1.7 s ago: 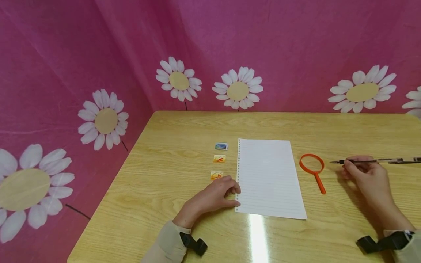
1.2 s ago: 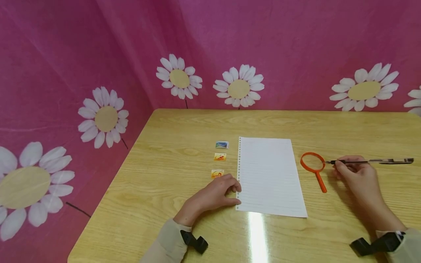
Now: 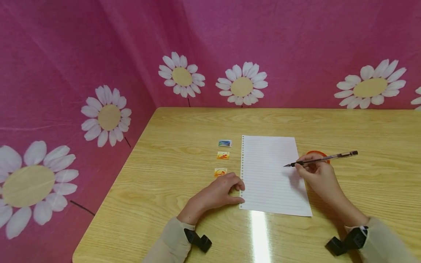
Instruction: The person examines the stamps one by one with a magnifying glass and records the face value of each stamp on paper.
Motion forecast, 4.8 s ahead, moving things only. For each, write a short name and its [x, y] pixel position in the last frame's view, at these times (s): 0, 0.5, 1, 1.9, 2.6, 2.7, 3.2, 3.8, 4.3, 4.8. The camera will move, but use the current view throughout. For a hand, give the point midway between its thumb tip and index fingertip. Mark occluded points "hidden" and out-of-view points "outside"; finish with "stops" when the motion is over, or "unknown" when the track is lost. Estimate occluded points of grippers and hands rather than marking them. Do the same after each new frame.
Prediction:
black ballpoint pen: [321, 159] [295, 159] [280, 158] stops
right hand: [295, 162] [273, 163] [261, 163] stops

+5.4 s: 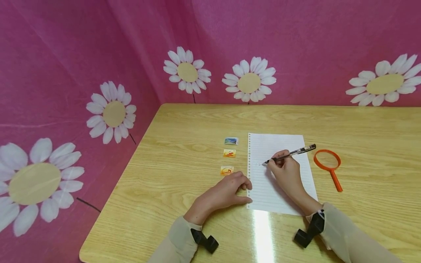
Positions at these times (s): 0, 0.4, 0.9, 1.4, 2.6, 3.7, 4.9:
black ballpoint pen: [289, 155] [289, 156] [288, 155] [291, 155] [294, 155] [321, 158] [369, 169]
right hand: [273, 159] [272, 159] [272, 160] [273, 159] [275, 157] [297, 159] [337, 164]

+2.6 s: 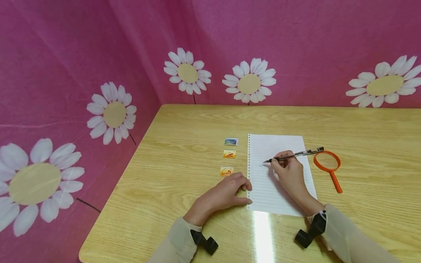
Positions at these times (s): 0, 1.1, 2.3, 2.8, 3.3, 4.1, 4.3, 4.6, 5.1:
black ballpoint pen: [293, 156] [321, 160] [369, 171] [392, 174] [395, 176] [375, 179] [371, 177] [372, 179] [363, 175]
right hand: [274, 158] [297, 160] [336, 165] [356, 167] [360, 166] [366, 161] [371, 159] [369, 159] [354, 155]

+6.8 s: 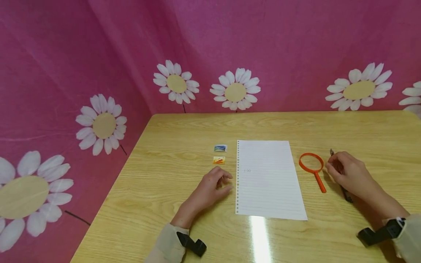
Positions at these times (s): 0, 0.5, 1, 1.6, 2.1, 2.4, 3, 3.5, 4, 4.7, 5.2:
orange magnifying glass: [314, 168] [314, 168] [314, 168] [313, 168] [314, 169] [314, 168] [313, 167] [314, 168] [314, 164] [306, 164] [298, 164]
left hand: [234, 181] [224, 170] [218, 163] stops
right hand: [325, 164] [324, 169] [322, 174] [319, 178] [318, 180] [317, 181] [322, 178] [324, 178] [325, 174] [320, 175] [312, 173]

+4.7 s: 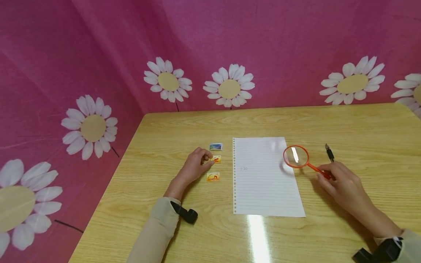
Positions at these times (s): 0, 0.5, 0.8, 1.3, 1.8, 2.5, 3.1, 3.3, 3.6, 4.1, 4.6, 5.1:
orange magnifying glass: [303, 161] [295, 160] [291, 161] [281, 161] [266, 161] [249, 161] [239, 161] [236, 161] [233, 162] [229, 162] stops
right hand: [316, 171] [308, 170] [304, 169] [294, 169] [281, 169] [264, 167] [254, 165] [251, 166] [247, 166] [244, 165] stops

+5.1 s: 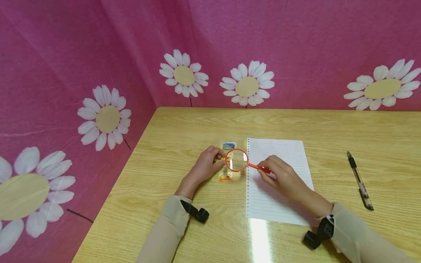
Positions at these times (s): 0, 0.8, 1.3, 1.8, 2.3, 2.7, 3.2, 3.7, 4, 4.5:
orange magnifying glass: [243, 163] [243, 163] [244, 163] [249, 163] [256, 164] [263, 164] [273, 165] [285, 166] [292, 167] [302, 168]
right hand: [259, 168] [258, 168] [259, 168] [264, 168] [271, 170] [278, 171] [288, 173] [300, 175] [307, 176] [316, 177]

